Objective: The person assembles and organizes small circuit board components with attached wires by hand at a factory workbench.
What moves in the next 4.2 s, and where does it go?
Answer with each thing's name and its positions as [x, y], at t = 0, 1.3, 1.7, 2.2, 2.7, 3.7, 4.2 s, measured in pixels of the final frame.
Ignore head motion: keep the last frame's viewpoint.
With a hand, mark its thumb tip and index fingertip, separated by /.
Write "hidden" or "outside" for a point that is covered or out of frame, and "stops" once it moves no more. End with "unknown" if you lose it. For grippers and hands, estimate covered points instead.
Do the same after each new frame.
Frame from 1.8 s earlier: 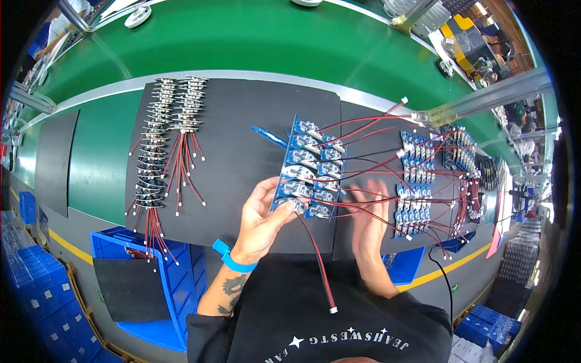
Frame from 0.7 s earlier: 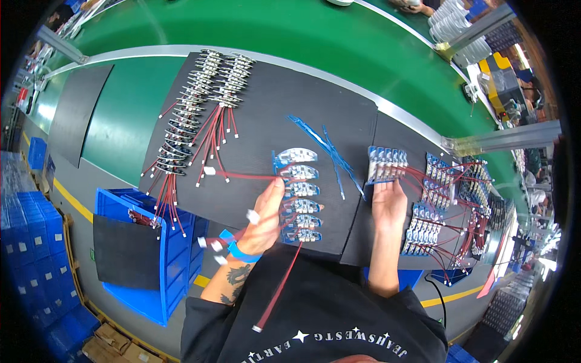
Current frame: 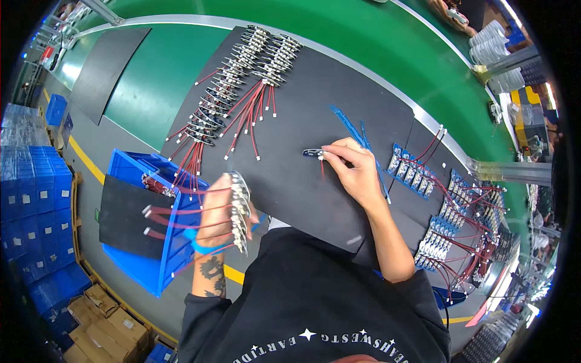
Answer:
blue circuit board panel strip with wires: [240, 213] [267, 231] [292, 214] [243, 210] [306, 242] [284, 201] [343, 187]
bunch of small wired circuit boards: [314, 152] [316, 159] [316, 159] [313, 163] [309, 166] stops
left hand: [222, 173]/[242, 193] [258, 200]/[274, 220] [280, 213]/[294, 205] [225, 195]/[248, 201] [294, 232]/[298, 250] [278, 232]/[273, 262] [331, 235]/[310, 234]
right hand: [327, 157]/[324, 149] [320, 197]/[316, 185] [316, 212]/[313, 193] [326, 185]/[324, 174] [317, 221]/[312, 210] [313, 239]/[304, 232] [326, 201]/[325, 189]

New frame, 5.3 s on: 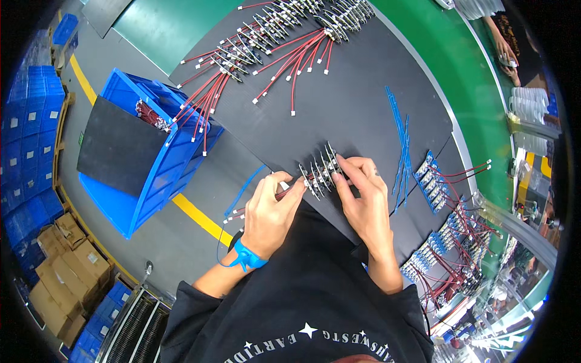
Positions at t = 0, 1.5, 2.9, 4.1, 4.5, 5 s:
blue circuit board panel strip with wires: [432, 181] [430, 178] [384, 172] [393, 156] [432, 144] [429, 155]
bunch of small wired circuit boards: [320, 172] [315, 53] [311, 50] stops
bunch of small wired circuit boards: hidden hidden hidden [351, 185] [367, 161] [370, 159]
left hand: [300, 193]/[302, 181] [296, 73]/[292, 57] [372, 150]/[377, 169] [369, 147]/[359, 176] [378, 124]/[366, 146] [367, 149]/[354, 150]
right hand: [338, 177]/[341, 158] [422, 174]/[426, 183] [352, 216]/[342, 223] [402, 175]/[377, 193] [425, 166]/[398, 175] [427, 167]/[404, 174]

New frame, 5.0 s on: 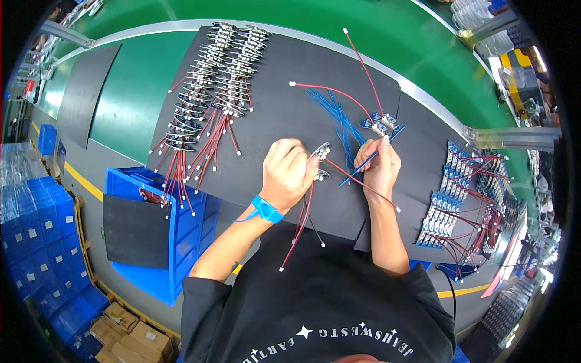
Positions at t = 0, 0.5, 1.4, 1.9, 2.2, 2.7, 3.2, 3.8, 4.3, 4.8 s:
blue circuit board panel strip with wires: [381, 125] [384, 127] [323, 217] [334, 256] hidden hidden hidden hidden hidden hidden
bunch of small wired circuit boards: [320, 162] [315, 166] [304, 177] [304, 177] [304, 177] [304, 177] [304, 177] [303, 184] [296, 180] [287, 176]
left hand: [315, 153]/[306, 160] [318, 180]/[308, 171] [303, 188]/[306, 214] [277, 190]/[292, 230] [312, 211]/[290, 210] [330, 215]/[310, 212] [297, 206]/[296, 195] [273, 214]/[270, 207] [299, 212]/[290, 202] [285, 200]/[278, 193]
right hand: [388, 137]/[368, 155] [390, 140]/[370, 156] [329, 212]/[333, 224] [325, 240]/[333, 252] [375, 133]/[383, 140] [328, 219]/[321, 201] [355, 204]/[354, 200] [329, 207]/[323, 198] [321, 165]/[313, 151] [314, 171]/[314, 158]

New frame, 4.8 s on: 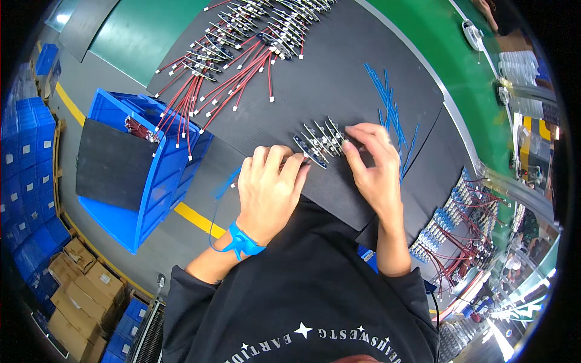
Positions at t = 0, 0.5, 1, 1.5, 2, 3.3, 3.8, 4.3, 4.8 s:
bunch of small wired circuit boards: [320, 142] [317, 138] [301, 155] [264, 63] [256, 68] stops
blue circuit board panel strip with wires: hidden hidden hidden hidden [457, 196] [403, 140] [361, 146] [341, 154] [341, 162]
blue circuit board panel strip with wires: hidden hidden hidden hidden hidden [423, 146] [412, 163] [387, 171] [439, 164]
left hand: [304, 169]/[300, 159] [299, 167]/[297, 157] [281, 181]/[281, 172] [241, 104]/[237, 95] [334, 224]/[333, 219] [429, 141]/[427, 149] [379, 168]/[385, 152] [330, 116]/[360, 141] [354, 139]/[359, 151]
right hand: [345, 147]/[350, 134] [318, 166]/[323, 161] [328, 157]/[326, 143] [296, 64]/[295, 53] [431, 208]/[430, 206] [419, 197]/[416, 188] [417, 167]/[406, 152] [413, 160]/[397, 151] [415, 170]/[403, 158]

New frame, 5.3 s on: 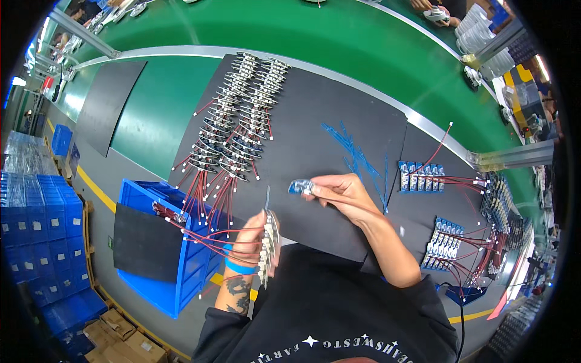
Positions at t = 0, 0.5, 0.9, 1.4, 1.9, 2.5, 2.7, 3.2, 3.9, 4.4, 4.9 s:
blue circuit board panel strip with wires: [268, 245] [295, 241] [250, 228] [281, 245] [248, 238] [268, 251] [247, 230] [265, 269] [292, 259] hidden hidden
bunch of small wired circuit boards: [302, 188] [320, 167] [314, 167] [315, 171] [315, 171] [315, 171] [313, 175] [312, 178] [312, 178] [311, 187] [312, 186]
left hand: [259, 208]/[272, 224] [290, 214]/[300, 225] [234, 202]/[248, 209] [265, 224]/[273, 222] [228, 211]/[247, 228] [249, 236]/[272, 243] [239, 225]/[255, 220] [246, 252]/[270, 253] [285, 262]/[271, 283] [287, 239]/[278, 251] [306, 219]/[291, 208]
right hand: [315, 189]/[308, 186] [317, 213]/[309, 206] [327, 181]/[318, 170] [311, 221]/[303, 206] [327, 197]/[323, 190] [321, 213]/[316, 206] [320, 201]/[320, 187] [315, 219]/[310, 210] [308, 255]/[296, 249] [307, 217]/[310, 199] [368, 182]/[374, 167]

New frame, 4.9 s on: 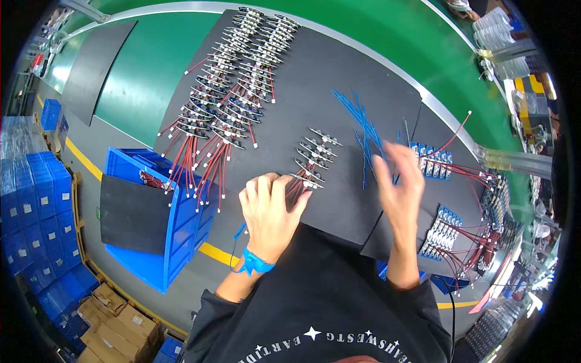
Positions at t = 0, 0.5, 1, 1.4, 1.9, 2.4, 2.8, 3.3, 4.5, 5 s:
blue circuit board panel strip with wires: [431, 162] [431, 162] [431, 162] [431, 162] [426, 161] [395, 166] [378, 165] [372, 168] [431, 149] [430, 149]
bunch of small wired circuit boards: [314, 159] [289, 183] [325, 65] [306, 50] [318, 45] stops
bunch of small wired circuit boards: hidden hidden hidden hidden hidden hidden hidden hidden [355, 140] [344, 168]
left hand: [305, 195]/[289, 182] [282, 210]/[279, 201] [316, 89]/[313, 82] [305, 73]/[298, 68] [319, 68]/[311, 62] [404, 156]/[402, 162] [367, 148]/[375, 158] [357, 144]/[368, 157] [351, 126]/[340, 138] [345, 166]/[335, 163]
right hand: [375, 160]/[383, 145] [313, 177]/[306, 166] [342, 57]/[334, 50] [370, 75]/[367, 68] [414, 169]/[430, 168] [390, 192]/[404, 173] [366, 198]/[367, 207] [354, 207]/[353, 216] [432, 166]/[413, 180] [430, 167]/[412, 181]

